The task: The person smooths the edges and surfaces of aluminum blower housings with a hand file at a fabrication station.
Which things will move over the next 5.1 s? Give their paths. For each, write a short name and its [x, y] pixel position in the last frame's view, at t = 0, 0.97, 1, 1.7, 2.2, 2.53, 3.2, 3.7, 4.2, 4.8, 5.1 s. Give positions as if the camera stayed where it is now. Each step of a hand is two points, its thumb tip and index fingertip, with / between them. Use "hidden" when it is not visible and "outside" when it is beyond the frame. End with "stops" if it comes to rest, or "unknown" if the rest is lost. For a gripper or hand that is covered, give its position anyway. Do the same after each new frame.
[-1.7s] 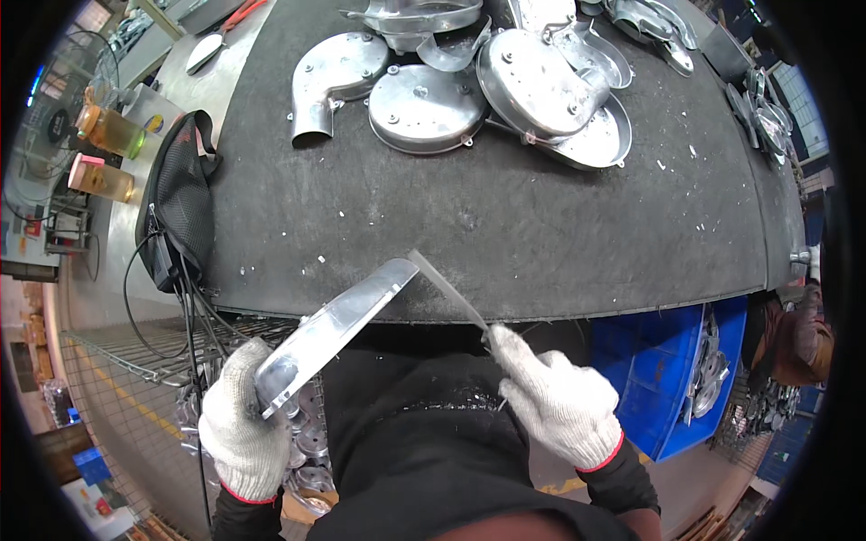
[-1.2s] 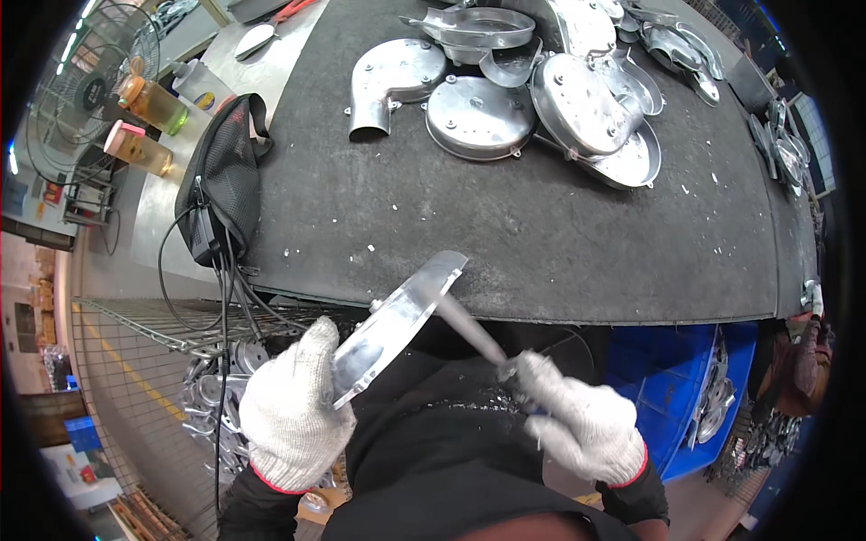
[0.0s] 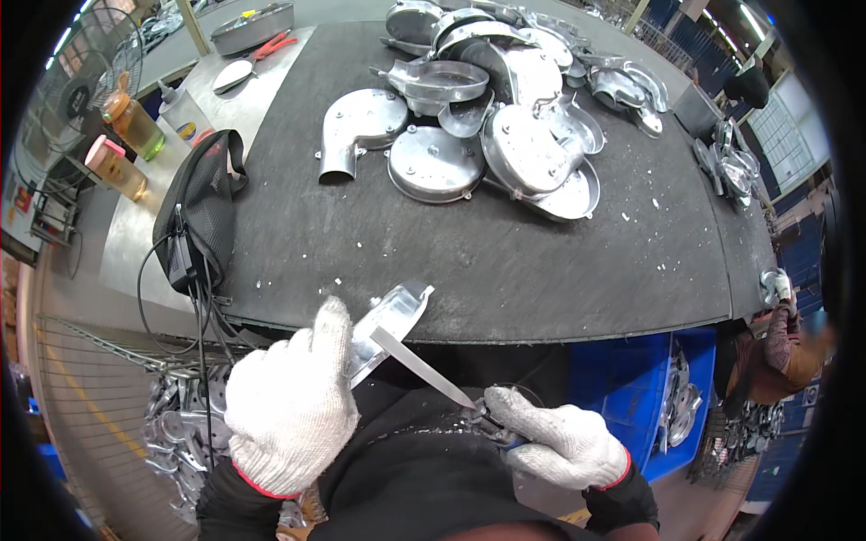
aluminum blower housing: [380, 331] [391, 310] [392, 309] [405, 317] [419, 296] [484, 289] [369, 319] [354, 326] [375, 318] [387, 315] [411, 307]
flat file with blue pneumatic handle: [472, 406] [494, 394] [487, 398] [484, 413] [479, 363] [573, 328] [484, 327] [483, 371] [482, 397] [508, 358] [503, 391]
left hand: [322, 376]/[331, 309] [336, 348]/[347, 290] [333, 351]/[350, 293] [351, 357]/[352, 299] [377, 331]/[380, 271] [409, 313]/[425, 269] [307, 351]/[309, 324] [291, 350]/[287, 334] [300, 360]/[309, 330] [321, 362]/[320, 326] [328, 362]/[336, 329]
right hand: [509, 463]/[485, 396] [531, 443]/[518, 368] [530, 446]/[514, 371] [525, 451]/[500, 393] [514, 436]/[499, 364] [561, 397]/[588, 325] [493, 395]/[506, 323] [513, 430]/[505, 361] [503, 448]/[499, 360] [542, 416]/[533, 344] [539, 437]/[520, 369]

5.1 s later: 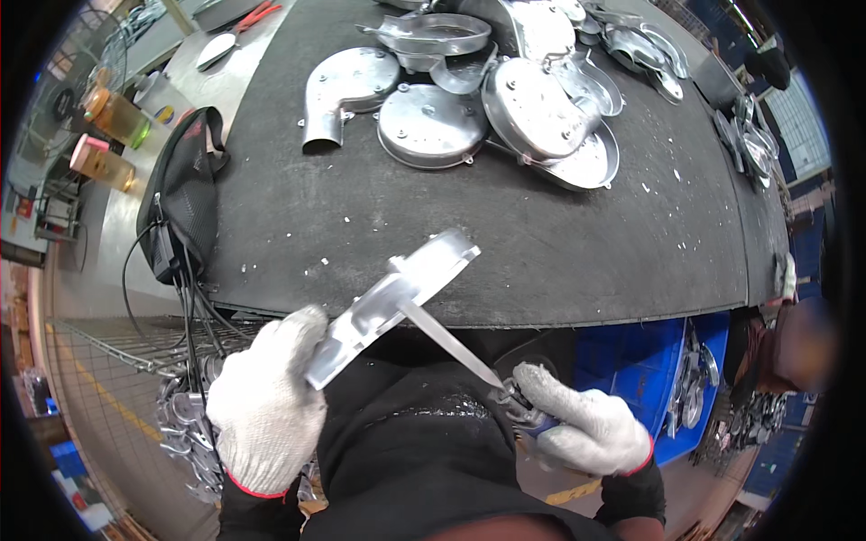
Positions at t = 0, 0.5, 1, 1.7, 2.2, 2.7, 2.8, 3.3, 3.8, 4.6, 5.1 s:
aluminum blower housing: [396, 296] [410, 289] [407, 299] [423, 292] [408, 309] [402, 308] [402, 310] [400, 321] [388, 324] [368, 305] [258, 412]
flat file with blue pneumatic handle: [502, 390] [482, 369] [462, 399] [486, 381] [439, 422] [460, 409] [456, 409] [415, 442] [406, 456] [380, 478] [558, 274]
left hand: [308, 361]/[312, 326] [317, 365]/[324, 325] [313, 370]/[320, 325] [330, 360]/[333, 323] [310, 388]/[320, 330] [308, 388]/[317, 328] [306, 388]/[317, 330] [305, 385]/[310, 341] [315, 384]/[306, 343] [309, 377]/[295, 345] [237, 444]/[246, 440]
right hand: [539, 442]/[521, 364] [513, 431]/[496, 377] [500, 446]/[479, 386] [508, 442]/[488, 399] [478, 466]/[453, 406] [494, 462]/[463, 434] [492, 461]/[461, 427] [455, 480]/[427, 417] [449, 493]/[420, 434] [442, 509]/[400, 448] [550, 333]/[577, 247]

